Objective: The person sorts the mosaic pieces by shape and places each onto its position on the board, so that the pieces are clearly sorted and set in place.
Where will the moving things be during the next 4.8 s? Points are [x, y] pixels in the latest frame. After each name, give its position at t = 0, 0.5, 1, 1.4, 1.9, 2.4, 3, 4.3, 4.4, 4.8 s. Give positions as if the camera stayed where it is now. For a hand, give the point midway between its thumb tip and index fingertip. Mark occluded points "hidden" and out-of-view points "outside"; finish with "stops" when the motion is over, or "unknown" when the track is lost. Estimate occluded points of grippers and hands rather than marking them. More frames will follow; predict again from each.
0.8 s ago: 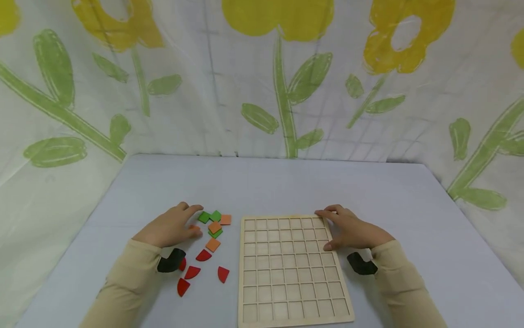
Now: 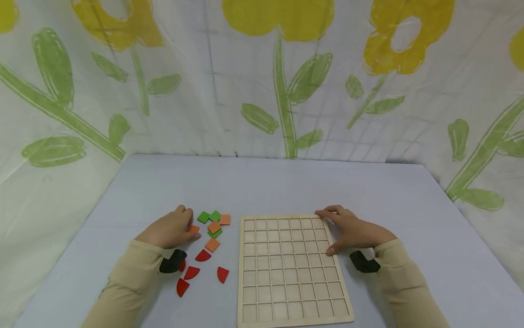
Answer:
orange square tile: [193, 229] [192, 226] [224, 220] [244, 235] [241, 228] [245, 232] stops
left hand: [190, 234] [186, 230] [220, 222] [240, 236] [240, 229] [245, 232] [249, 234] [204, 218] [202, 219] [202, 222]

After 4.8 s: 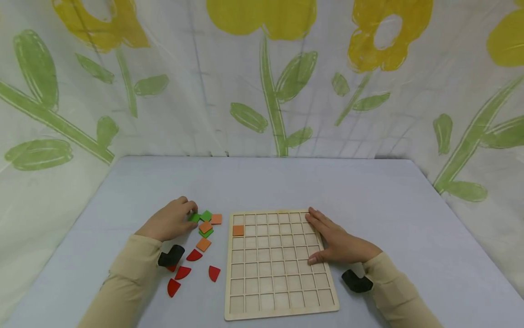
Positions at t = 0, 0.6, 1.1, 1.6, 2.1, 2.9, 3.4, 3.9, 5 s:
green square tile: [194, 218] [194, 214] [231, 219] [248, 232] stops
left hand: [193, 222] [193, 218] [229, 222] [246, 234] [244, 230] [247, 232] [246, 234] [217, 219] [200, 217]

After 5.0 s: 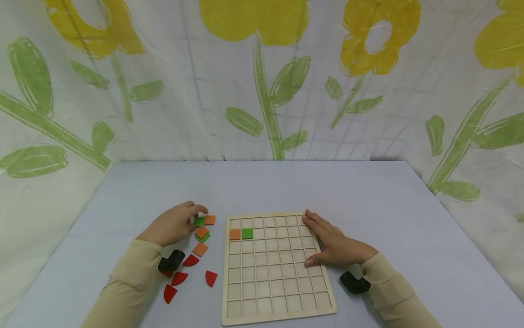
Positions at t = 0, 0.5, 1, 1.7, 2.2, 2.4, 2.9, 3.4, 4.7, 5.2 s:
green square tile: [199, 221] [192, 216] [227, 218] [257, 233] stops
orange square tile: [201, 232] [201, 232] [201, 232] [201, 232] [201, 232] [201, 232] [201, 232] [201, 232] [218, 222] [261, 228]
left hand: [196, 221] [191, 215] [223, 223] [255, 236] [256, 236] [257, 237] [240, 230] [201, 236] [216, 228] [258, 234]

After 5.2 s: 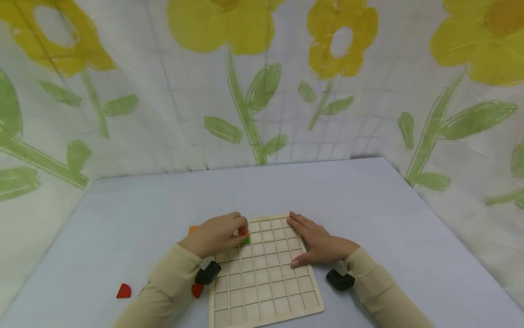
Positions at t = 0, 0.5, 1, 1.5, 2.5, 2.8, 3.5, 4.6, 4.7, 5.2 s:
orange square tile: [243, 231] [256, 236] stops
orange square tile: [185, 259] [185, 259] [185, 259] [186, 259] [188, 260] [190, 261] [221, 244] [268, 235] stops
left hand: [240, 238] [255, 242] [257, 240] [221, 235] [188, 264] [191, 262] [223, 247] [269, 239] stops

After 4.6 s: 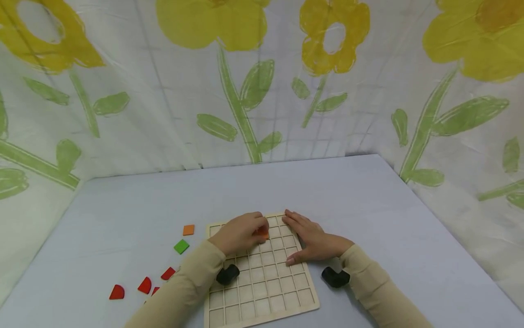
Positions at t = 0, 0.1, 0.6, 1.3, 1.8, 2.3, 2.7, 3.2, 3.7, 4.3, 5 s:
green square tile: [181, 246] [181, 246] [181, 246] [181, 246] [181, 246] [181, 244] [182, 245] [229, 229] [267, 230] [273, 231] [275, 232]
left hand: [264, 237] [264, 238] [264, 238] [187, 237] [178, 249] [179, 250] [182, 250] [229, 233] [268, 231] [273, 234] [274, 235]

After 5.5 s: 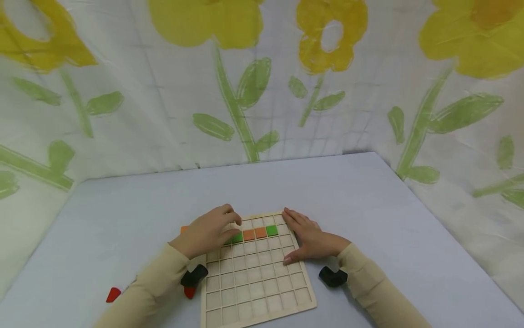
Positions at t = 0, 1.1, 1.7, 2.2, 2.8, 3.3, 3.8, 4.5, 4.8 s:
orange square tile: [185, 230] [186, 231] [202, 224] [244, 222] [279, 231] stops
left hand: [237, 231] [182, 234] [199, 228] [244, 225] [278, 231] [283, 230] [269, 229] [164, 261] [137, 286]

